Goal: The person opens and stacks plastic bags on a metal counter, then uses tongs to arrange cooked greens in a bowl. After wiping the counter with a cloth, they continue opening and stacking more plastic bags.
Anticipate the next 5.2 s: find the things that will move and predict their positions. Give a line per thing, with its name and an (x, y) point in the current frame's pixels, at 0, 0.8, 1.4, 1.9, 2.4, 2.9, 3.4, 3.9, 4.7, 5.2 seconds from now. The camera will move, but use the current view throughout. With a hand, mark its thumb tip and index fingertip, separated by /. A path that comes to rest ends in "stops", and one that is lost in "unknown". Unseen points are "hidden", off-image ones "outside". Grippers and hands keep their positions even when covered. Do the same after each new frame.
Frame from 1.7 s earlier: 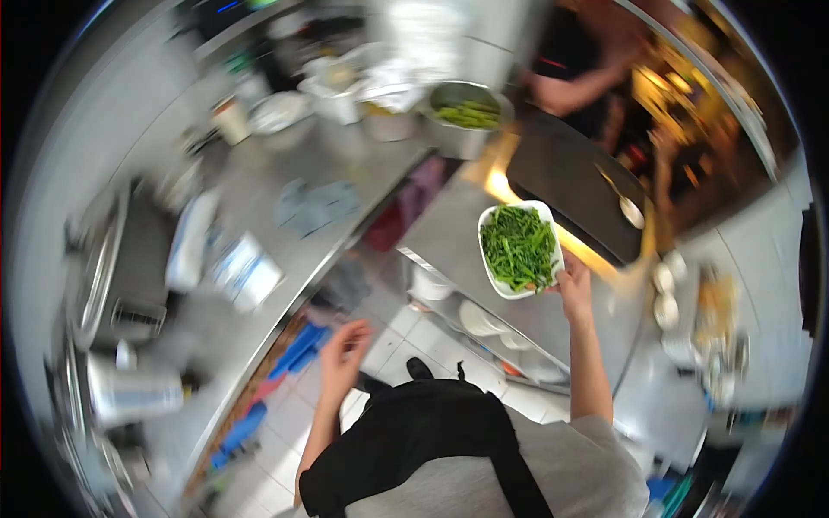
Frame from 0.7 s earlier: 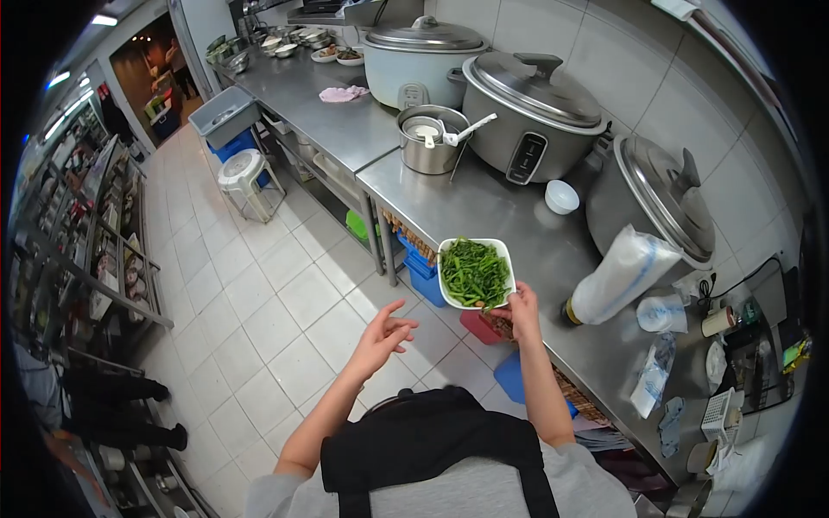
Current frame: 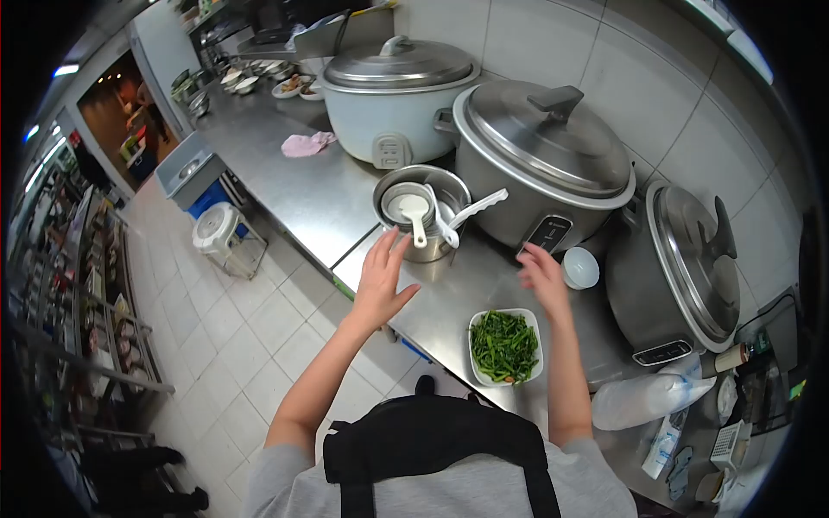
metal tongs: hidden (466, 212) (479, 183) (583, 277) (554, 405) (555, 403) (566, 376) (534, 342) (502, 332) (510, 325)
white plastic rice paddle: (471, 211) (419, 208) (425, 219) stops
left hand: (416, 285)/(408, 237) (426, 213)/(425, 204) (369, 254)/(376, 214) (362, 247)/(361, 232) (436, 311)/(435, 306) (437, 311)/(435, 305) (437, 310)/(434, 304) (438, 311)/(435, 304) (488, 319)/(500, 314) (488, 319)/(500, 314)
right hand: (527, 257)/(528, 242) (475, 204)/(482, 202) (486, 174)/(498, 176) (572, 309)/(578, 291) (564, 423)/(573, 419) (570, 412)/(577, 406) (584, 381)/(587, 382) (555, 351)/(563, 350) (515, 346)/(520, 347) (533, 327)/(533, 326)

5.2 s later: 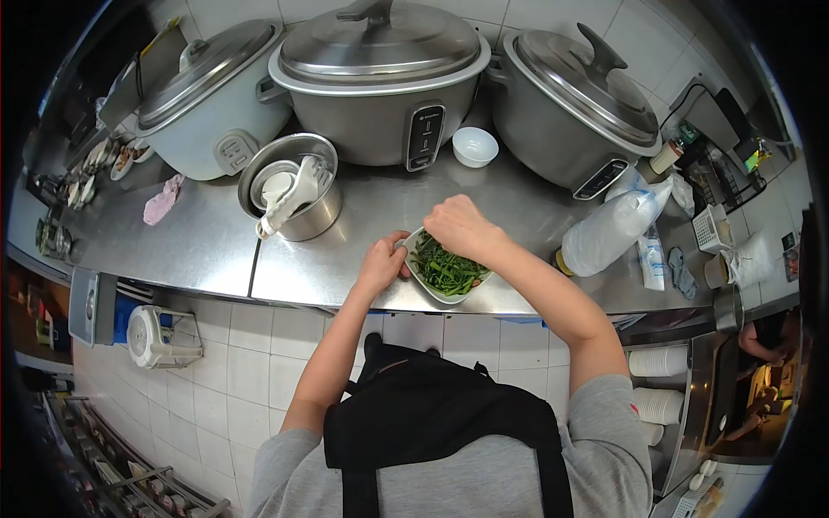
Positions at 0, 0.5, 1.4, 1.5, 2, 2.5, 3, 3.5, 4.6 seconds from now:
white square bowl of cooked greens: (448, 263) (451, 257) (450, 254) (450, 253) (449, 253) (449, 253) (449, 253) (449, 253) (607, 341)
metal tongs: (422, 236) (447, 230) (509, 270) (503, 270) (471, 244) (329, 140) (271, 131) hidden hidden
left hand: (402, 245)/(411, 235) (402, 245)/(411, 235) (403, 249)/(409, 238) (404, 249)/(410, 238) (391, 257)/(393, 250) (313, 287)/(316, 286) (291, 285)/(296, 282) (356, 264)/(365, 256) (588, 344)/(590, 323)
right hand: (443, 225)/(443, 224) (465, 223)/(471, 219) (531, 266)/(537, 262) (524, 265)/(527, 262) (494, 239)/(497, 230) (358, 142)/(350, 134) (285, 107)/(274, 104) (303, 114)/(284, 100) (656, 400)/(660, 392)

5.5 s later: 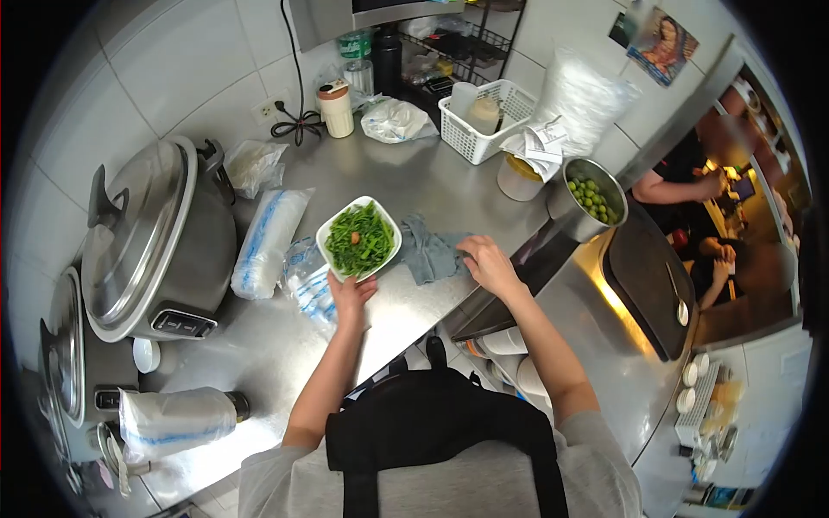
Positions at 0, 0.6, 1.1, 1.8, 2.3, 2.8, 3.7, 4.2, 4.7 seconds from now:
white square bowl of cooked greens: (359, 240) (377, 233) (381, 232) (383, 233) (383, 233) (385, 234) (399, 223) stops
blue-grey cloth: (431, 251) (513, 223) (486, 217) (476, 210) (473, 217) (467, 223) stops
left hand: (353, 272)/(341, 258) (354, 258)/(340, 244) (339, 236)/(326, 230) (345, 213)/(345, 204) (345, 213)/(347, 204) (351, 203)/(351, 195) (352, 202)/(350, 196) (357, 220)/(361, 217) (357, 221)/(361, 215)
right hand: (468, 256)/(460, 248) (500, 178)/(505, 186) (502, 185)/(506, 186) (429, 219)/(414, 217) (429, 230)/(415, 230) (480, 233)/(469, 227) (423, 179)/(404, 179) (429, 189)/(415, 192) (442, 197)/(428, 201)

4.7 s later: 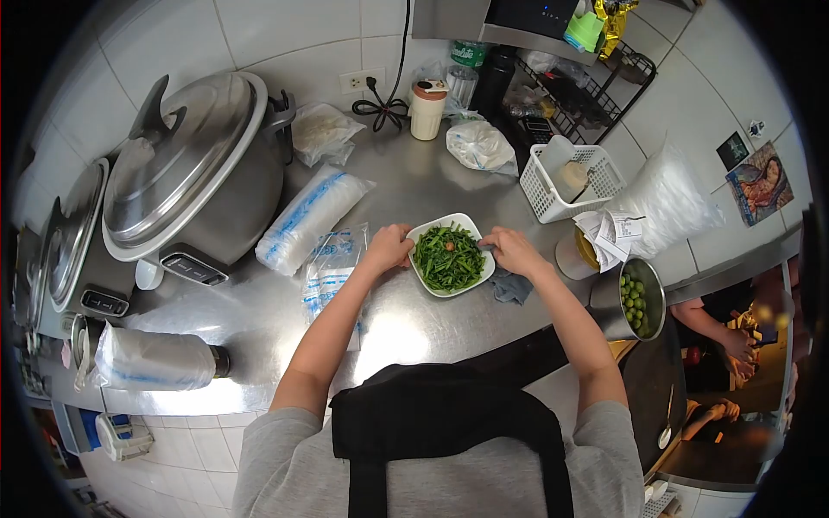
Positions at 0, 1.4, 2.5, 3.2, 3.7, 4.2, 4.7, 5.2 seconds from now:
white square bowl of cooked greens: (449, 255) (457, 276) (488, 356) (653, 376) (649, 409) stops
blue-grey cloth: (509, 281) (505, 292) (493, 409) (566, 479) (587, 459) (528, 308) (473, 289) (473, 289)
upright stack of plastic bags on a bottle: (158, 360) (158, 360) (158, 360) (158, 360) (158, 360) (158, 360) (153, 344) (217, 256)
flat packet of plastic bags with blue print: (333, 277) (333, 277) (333, 277) (333, 277) (333, 277) (333, 277) (333, 277) (339, 293)
left hand: (407, 238)/(413, 232) (425, 300)/(425, 295) (448, 371)/(455, 349) (641, 385)/(639, 380) (578, 446)/(579, 438) (299, 410)/(308, 408) (227, 361)/(199, 344) (307, 375)/(282, 351)
right hand: (500, 248)/(484, 245) (503, 296)/(506, 276) (502, 416)/(502, 397) (568, 501)/(579, 491) (605, 454)/(606, 437) (547, 307)/(567, 287) (340, 358)/(340, 351) (351, 331)/(354, 330)

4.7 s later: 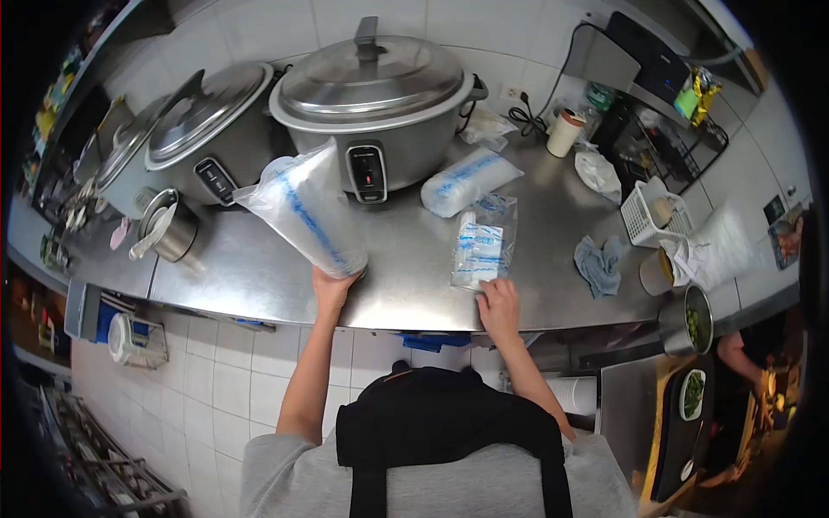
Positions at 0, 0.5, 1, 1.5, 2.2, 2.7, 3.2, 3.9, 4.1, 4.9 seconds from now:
upright stack of plastic bags on a bottle: (308, 212) (425, 159) stops
flat packet of plastic bags with blue print: (482, 246) (488, 243) (493, 235) (485, 214) stops
clear plastic bag with blue stripe: hidden hidden (598, 260) (502, 243) (493, 235) (520, 243) (517, 228) (396, 167) (384, 166) (424, 153)
clear plastic bag with blue stripe: hidden hidden (583, 233) (475, 262) (351, 244) stops
left hand: (363, 267)/(334, 245) (452, 296)/(443, 265) (496, 298)/(498, 265) (453, 229)/(453, 229) (364, 231)/(345, 206) (501, 231)/(495, 229) (478, 218)/(475, 218) (423, 181)/(429, 199) (386, 160)/(384, 187) (382, 123)/(400, 125)
right hand: (484, 291)/(486, 284) (502, 269)/(504, 269) (615, 237)/(606, 240) (538, 228)/(512, 228) (536, 234)/(536, 245) (542, 238)/(544, 242) (511, 226)/(498, 198) (465, 193)/(471, 198) (469, 186)/(470, 195) (461, 127)/(452, 127)

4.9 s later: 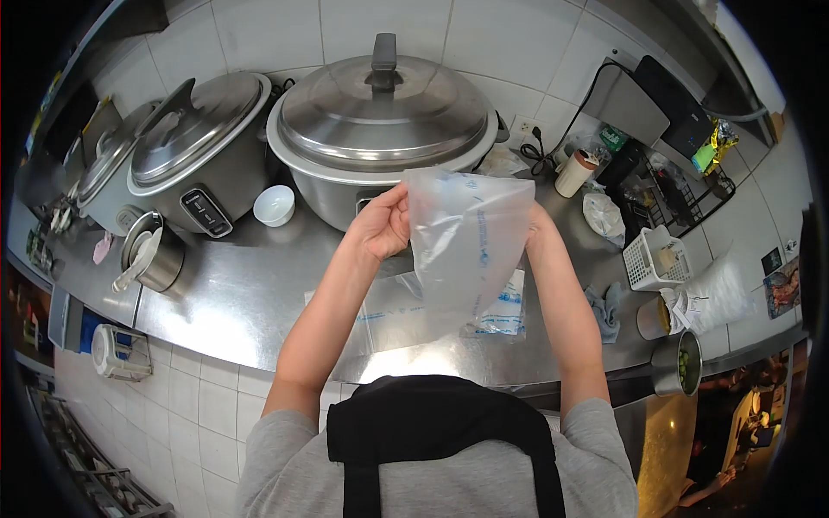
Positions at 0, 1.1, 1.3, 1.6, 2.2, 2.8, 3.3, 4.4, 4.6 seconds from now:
clear plastic bag with blue stripe: (469, 246) (459, 221) (456, 223) (455, 229) (459, 229) (459, 229) (459, 229) hidden hidden
clear plastic bag with blue stripe: (378, 315) (378, 315) (378, 315) (374, 316) (417, 326) (460, 336) (480, 329) (464, 244) (465, 243)
left hand: (404, 178)/(425, 184) (457, 270)/(434, 235) (452, 275)/(431, 241) (412, 290)/(398, 257) (403, 298)/(399, 289) (446, 315)/(456, 305) (464, 328)/(466, 306) (411, 197)/(419, 203) (412, 207)/(418, 212)
right hand: (489, 186)/(479, 185) (459, 266)/(464, 239) (458, 270)/(462, 245) (466, 278)/(477, 255) (440, 318)/(447, 323) (477, 291)/(477, 292) (488, 317)/(490, 303) (496, 193)/(489, 195) (490, 198)/(484, 199)

